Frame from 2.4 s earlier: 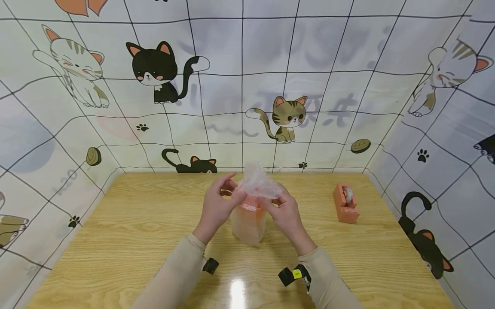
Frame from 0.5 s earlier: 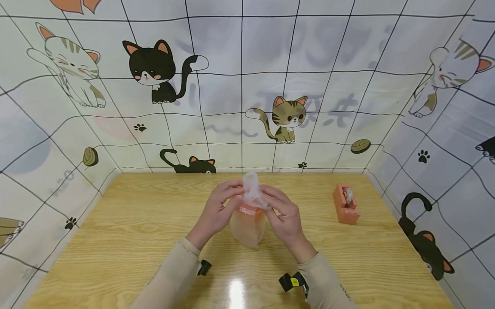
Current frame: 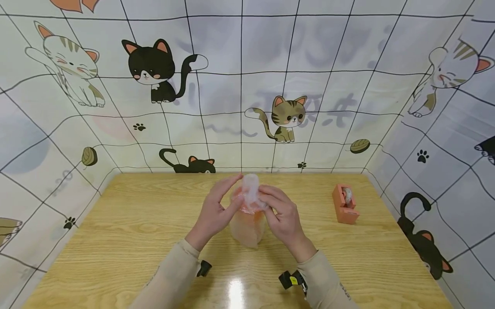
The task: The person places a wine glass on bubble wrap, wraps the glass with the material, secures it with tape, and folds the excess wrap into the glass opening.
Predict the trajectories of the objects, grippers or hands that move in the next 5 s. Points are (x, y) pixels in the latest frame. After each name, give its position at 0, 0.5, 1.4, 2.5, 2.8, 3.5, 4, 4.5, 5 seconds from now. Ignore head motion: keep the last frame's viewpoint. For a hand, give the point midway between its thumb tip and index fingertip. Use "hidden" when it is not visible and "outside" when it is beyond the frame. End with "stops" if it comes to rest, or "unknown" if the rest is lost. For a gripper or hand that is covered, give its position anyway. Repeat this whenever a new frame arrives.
left hand: (245, 187) (252, 197) (252, 199) (251, 202) (252, 203) (252, 209) (255, 214) (256, 216) unknown
right hand: (262, 200) (261, 201) (263, 197) (260, 202) (260, 200) (262, 204) (257, 209) (252, 219) unknown

